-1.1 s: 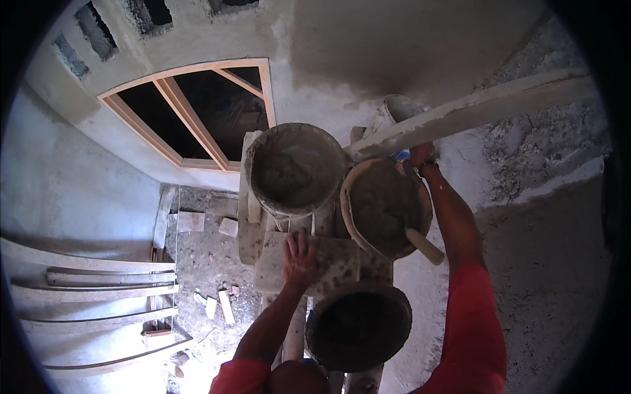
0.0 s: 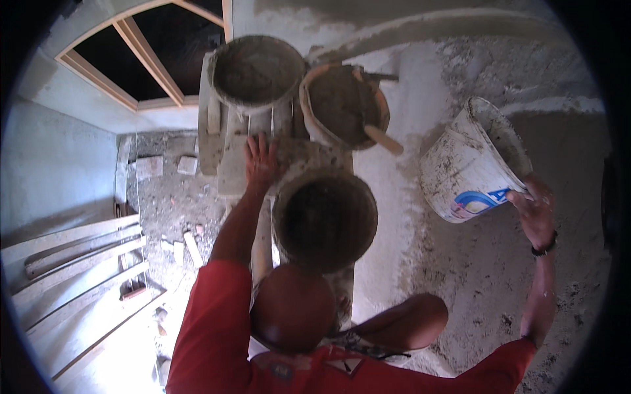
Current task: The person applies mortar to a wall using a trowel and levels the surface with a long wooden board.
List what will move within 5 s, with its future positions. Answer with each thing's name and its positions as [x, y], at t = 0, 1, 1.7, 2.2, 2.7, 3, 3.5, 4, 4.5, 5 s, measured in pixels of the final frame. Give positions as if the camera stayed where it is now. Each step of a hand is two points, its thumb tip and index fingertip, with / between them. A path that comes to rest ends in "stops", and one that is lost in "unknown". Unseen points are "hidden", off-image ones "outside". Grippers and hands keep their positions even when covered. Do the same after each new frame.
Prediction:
white paint bucket with blue label: [475, 163] [380, 296] [414, 281] [455, 114] [370, 28] [340, 30] stops
trowel with wooden handle: [368, 129] [368, 129] [368, 129] [368, 129] [368, 129] [368, 129] [368, 129] [375, 129] [404, 106] [374, 124]
left hand: [286, 164]/[275, 140] [287, 158]/[276, 137] [292, 157]/[282, 136] [288, 159]/[276, 136] [291, 163]/[278, 139] [289, 163]/[278, 139] [288, 163]/[275, 141] [282, 155]/[274, 138] [298, 241]/[275, 209] [297, 232]/[288, 209]
right hand: [510, 196]/[517, 183] [425, 314]/[417, 308] [450, 312]/[452, 301] [479, 123]/[489, 123] [385, 49]/[394, 44] [360, 59]/[364, 47] [377, 65]/[382, 57] [387, 141]/[383, 128] [417, 122]/[418, 117] [378, 133]/[386, 136]

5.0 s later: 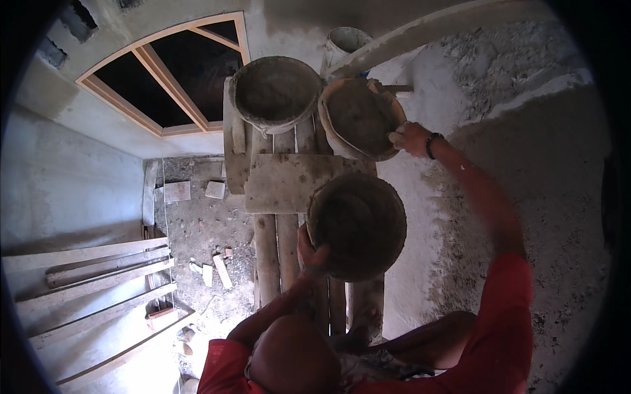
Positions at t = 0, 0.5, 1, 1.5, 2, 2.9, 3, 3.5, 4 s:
trowel with wooden handle: [390, 134] [384, 137] [385, 141] [390, 138] [429, 200] [388, 228] [381, 226] [376, 237] [385, 225]
left hand: [324, 245]/[314, 224] [323, 247]/[314, 224] [321, 246]/[313, 225] [324, 247]/[316, 226] [334, 241]/[322, 214] [331, 241]/[321, 216] [334, 242]/[323, 214] [345, 261]/[339, 244] [342, 259]/[340, 246]
right hand: [394, 142]/[403, 144] [389, 143]/[393, 150] [395, 151]/[390, 149] [404, 153]/[399, 145] [452, 216]/[443, 204] [405, 239]/[399, 230] [401, 235]/[396, 227] [391, 248]/[388, 241] [401, 233]/[394, 222]

